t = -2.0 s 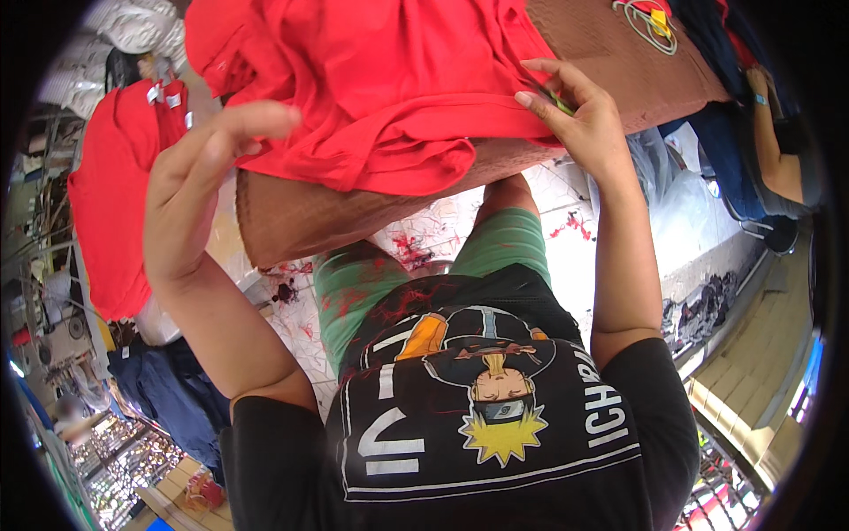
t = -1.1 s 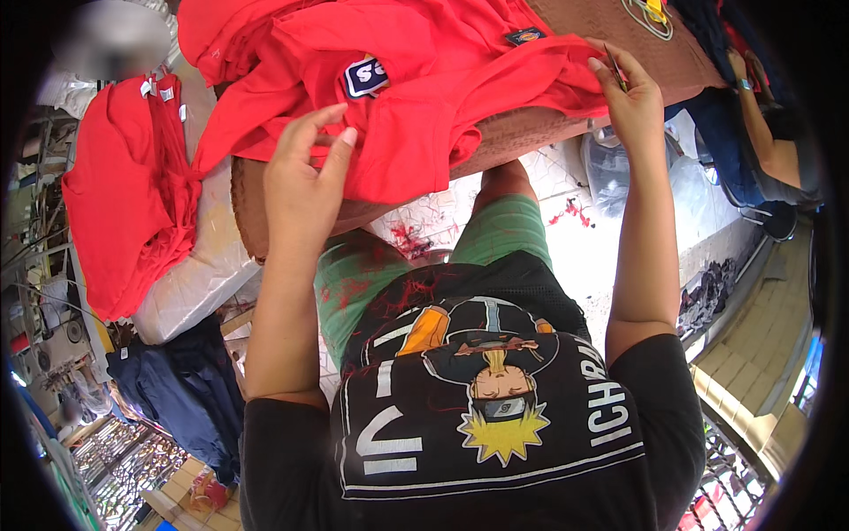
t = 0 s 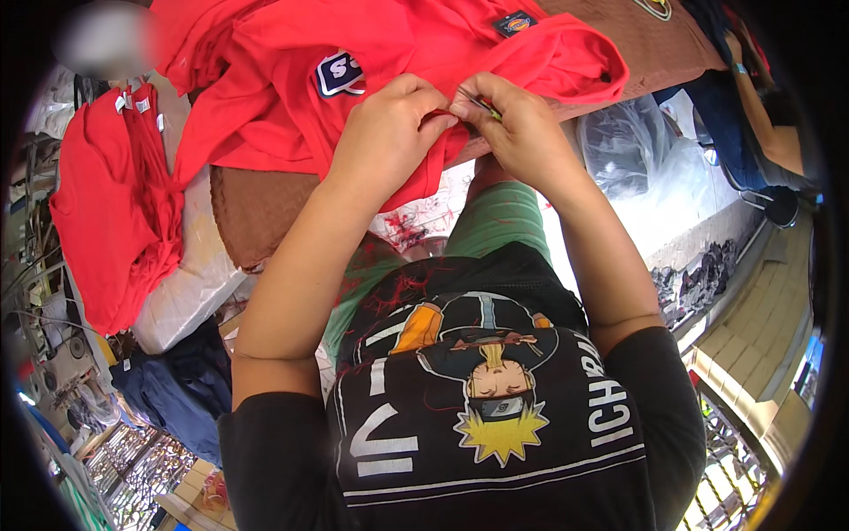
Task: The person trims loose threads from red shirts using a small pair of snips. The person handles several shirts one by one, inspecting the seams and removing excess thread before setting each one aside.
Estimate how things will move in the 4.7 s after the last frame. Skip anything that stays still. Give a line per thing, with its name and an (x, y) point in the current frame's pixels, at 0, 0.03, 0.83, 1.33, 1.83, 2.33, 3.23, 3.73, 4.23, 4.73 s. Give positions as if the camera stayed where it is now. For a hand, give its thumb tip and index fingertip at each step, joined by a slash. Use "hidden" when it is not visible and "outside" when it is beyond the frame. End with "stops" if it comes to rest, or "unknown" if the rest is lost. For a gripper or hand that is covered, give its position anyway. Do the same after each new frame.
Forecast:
red long-sleeve shirt with logo: (398, 66) (398, 67) (396, 76) (396, 96) (403, 81) (403, 75) (387, 76) (401, 97) (396, 95) (399, 86)
small thread snips: (486, 108) (484, 105) (477, 110) (523, 91) (486, 113) (481, 111) (475, 108) (510, 117) (493, 127) (487, 128)
left hand: (445, 119)/(443, 101) (446, 117)/(442, 101) (442, 91)/(432, 94) (353, 102)/(359, 119) (427, 127)/(430, 105) (418, 105)/(417, 97) (412, 97)/(412, 94) (362, 148)/(351, 151) (347, 184)/(344, 186) (416, 143)/(412, 132)
right hand: (455, 110)/(463, 101) (455, 107)/(462, 97) (472, 115)/(473, 102) (502, 102)/(497, 77) (463, 122)/(458, 103) (459, 120)/(459, 109) (445, 111)/(457, 101) (475, 122)/(484, 119) (456, 138)/(462, 146) (440, 136)/(439, 133)

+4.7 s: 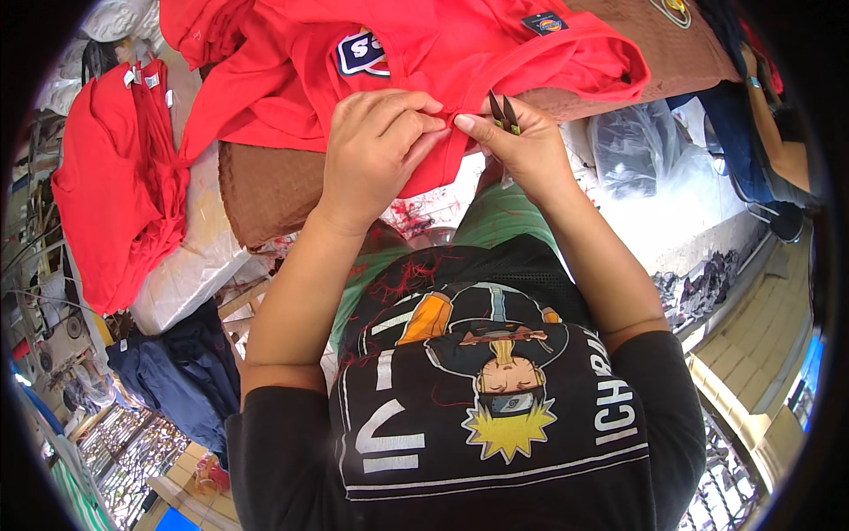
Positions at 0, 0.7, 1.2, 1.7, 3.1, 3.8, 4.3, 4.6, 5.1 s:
red long-sleeve shirt with logo: (418, 69) (420, 60) (419, 46) (424, 57) (422, 62) (425, 61) (428, 62) stops
small thread snips: (505, 117) (499, 135) (503, 126) (515, 124) (502, 129) (524, 119) (509, 121) (529, 115) (565, 119)
left hand: (433, 128)/(430, 116) (437, 102)/(447, 94) (448, 120)/(458, 86) (453, 104)/(453, 95) (463, 120)/(459, 112) (464, 104)/(462, 103) (473, 108)/(469, 104) (463, 115)/(457, 115) (481, 148)/(476, 125)
right hand: (458, 122)/(456, 119) (458, 137)/(461, 122) (466, 128)/(465, 117) (475, 124)/(477, 127) (468, 139)/(472, 130) (510, 126)/(513, 110) (497, 131)/(504, 112) (515, 122)/(516, 102) (550, 129)/(549, 100)

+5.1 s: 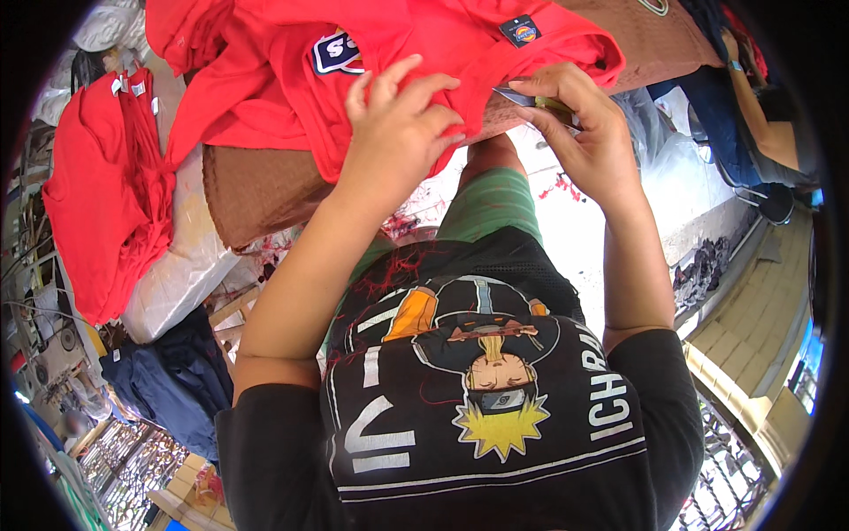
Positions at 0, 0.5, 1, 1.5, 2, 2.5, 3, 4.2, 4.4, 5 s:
red long-sleeve shirt with logo: (405, 53) (404, 48) (394, 73) (394, 62) (388, 51) (391, 61) (389, 58) (394, 62) stops
small thread snips: (537, 104) (496, 104) (574, 40) (473, 102) (459, 115) (483, 100) (482, 113) (489, 122) (488, 124) (482, 118)
left hand: (457, 139)/(450, 116) (445, 110)/(436, 95) (358, 87)/(354, 69) (383, 98)/(380, 96) (411, 82)/(417, 85) (434, 106)/(435, 107) (427, 93)/(431, 97) (432, 119)/(431, 104) (431, 115)/(435, 110) (433, 108)/(437, 105)
right hand: (523, 115)/(519, 86) (496, 121)/(488, 89) (572, 49)/(565, 12) (450, 112)/(434, 89) (433, 125)/(426, 104) (454, 102)/(457, 88) (474, 121)/(474, 103) (465, 133)/(465, 121) stops

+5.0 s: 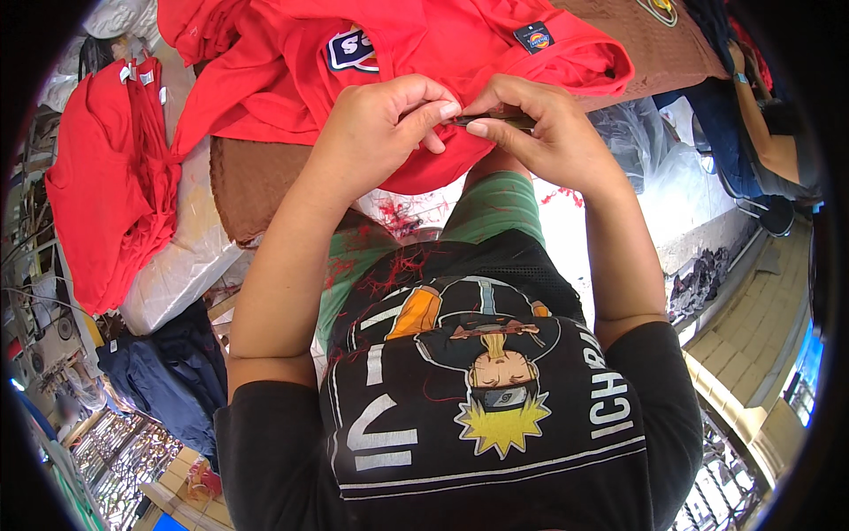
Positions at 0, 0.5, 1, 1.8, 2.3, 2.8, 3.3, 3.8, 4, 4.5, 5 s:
red long-sleeve shirt with logo: (409, 64) (415, 80) (404, 55) (381, 36) (394, 39) (370, 30) (397, 42) (402, 42) (403, 52) (407, 41) (410, 41)
small thread snips: (494, 121) (578, 56) (574, 103) (553, 7) (696, 20) outside (559, 53) (550, 47) (554, 54) (553, 75) (614, 107)
left hand: (446, 109)/(450, 107) (369, 197)/(329, 183) (429, 142)/(451, 103) (374, 60)/(394, 52) (321, 51)/(331, 23) (267, 29)/(258, 15) (410, 86)/(424, 67) (424, 89)/(422, 77) (422, 138)/(424, 127) (459, 116)/(478, 72) (466, 62)/(466, 34)
right hand: (477, 130)/(476, 117) (563, 68)/(559, 46) (506, 117)/(515, 58) (510, 2)/(508, 5) (655, 8)/outside outside (510, 55)/(519, 69) (500, 47)/(510, 64) (496, 52)/(510, 86) (498, 80)/(506, 96) (545, 118)/(540, 100)

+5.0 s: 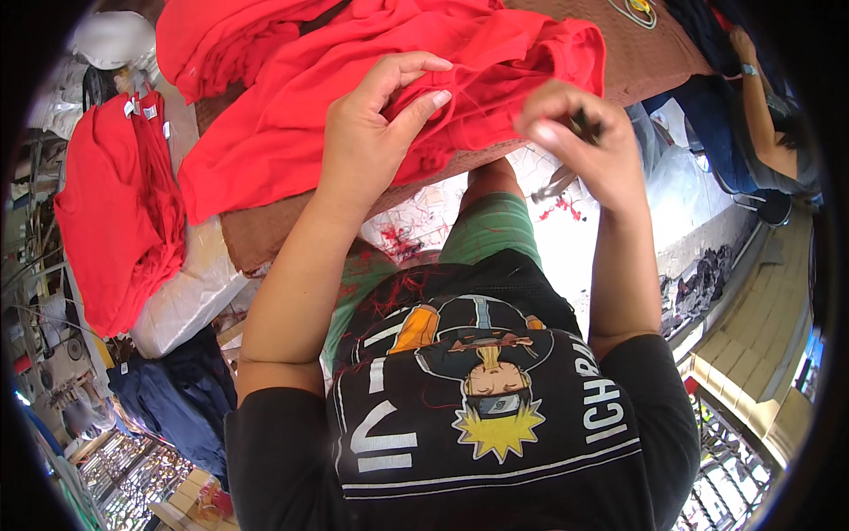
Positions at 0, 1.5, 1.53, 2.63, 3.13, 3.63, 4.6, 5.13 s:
red long-sleeve shirt with logo: (391, 80) (387, 88) (387, 88) (385, 90) (390, 91) (386, 92) (379, 103) (377, 118)
small thread snips: (584, 127) (539, 134) (535, 134) (540, 145) (523, 141) (508, 146) (500, 158) (493, 165)
left hand: (443, 96)/(442, 69) (476, 117)/(458, 115) (476, 117)/(458, 115) (446, 163)/(453, 125) (454, 144)/(455, 132) (455, 145)/(456, 134) (419, 168)/(412, 146) (424, 210)/(423, 200)
right hand: (517, 146)/(514, 128) (528, 144)/(521, 120) (526, 145)/(521, 121) (525, 167)/(520, 127) (513, 152)/(507, 136) (499, 156)/(493, 139) (492, 170)/(488, 144) (479, 187)/(483, 154)

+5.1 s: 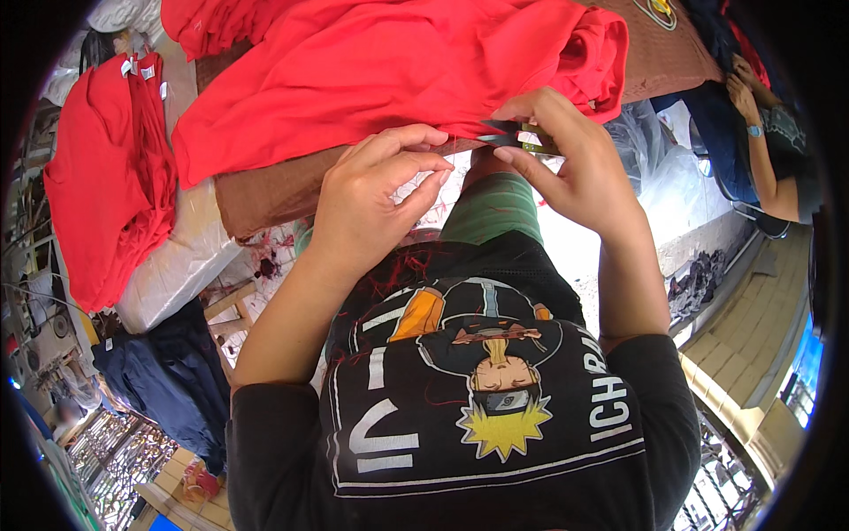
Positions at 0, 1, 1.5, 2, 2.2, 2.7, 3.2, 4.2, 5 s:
red long-sleeve shirt with logo: (398, 77) (403, 73) (424, 47) (403, 49) (403, 59) (409, 57) (409, 57) (360, 30) (338, 14)
small thread snips: (519, 137) (537, 114) (576, 96) (618, 78) (559, 85) (622, 85) (712, 91) (624, 71) (585, 2)
left hand: (441, 177)/(440, 167) (434, 161)/(417, 143) outside (405, 30)/(368, 3) (394, 58)/(378, 36) (246, 423)/(283, 393) (525, 268)/(539, 189) (173, 27)/outside (155, 53)/(217, 36)
right hand: (502, 158)/(509, 124) (523, 118)/(528, 89) (660, 474)/(621, 479) (584, 97)/(580, 88) (540, 91)/(525, 73) (579, 82)/(577, 72) (683, 63)/(676, 57) (613, 76)/(615, 58) (577, 2)/outside

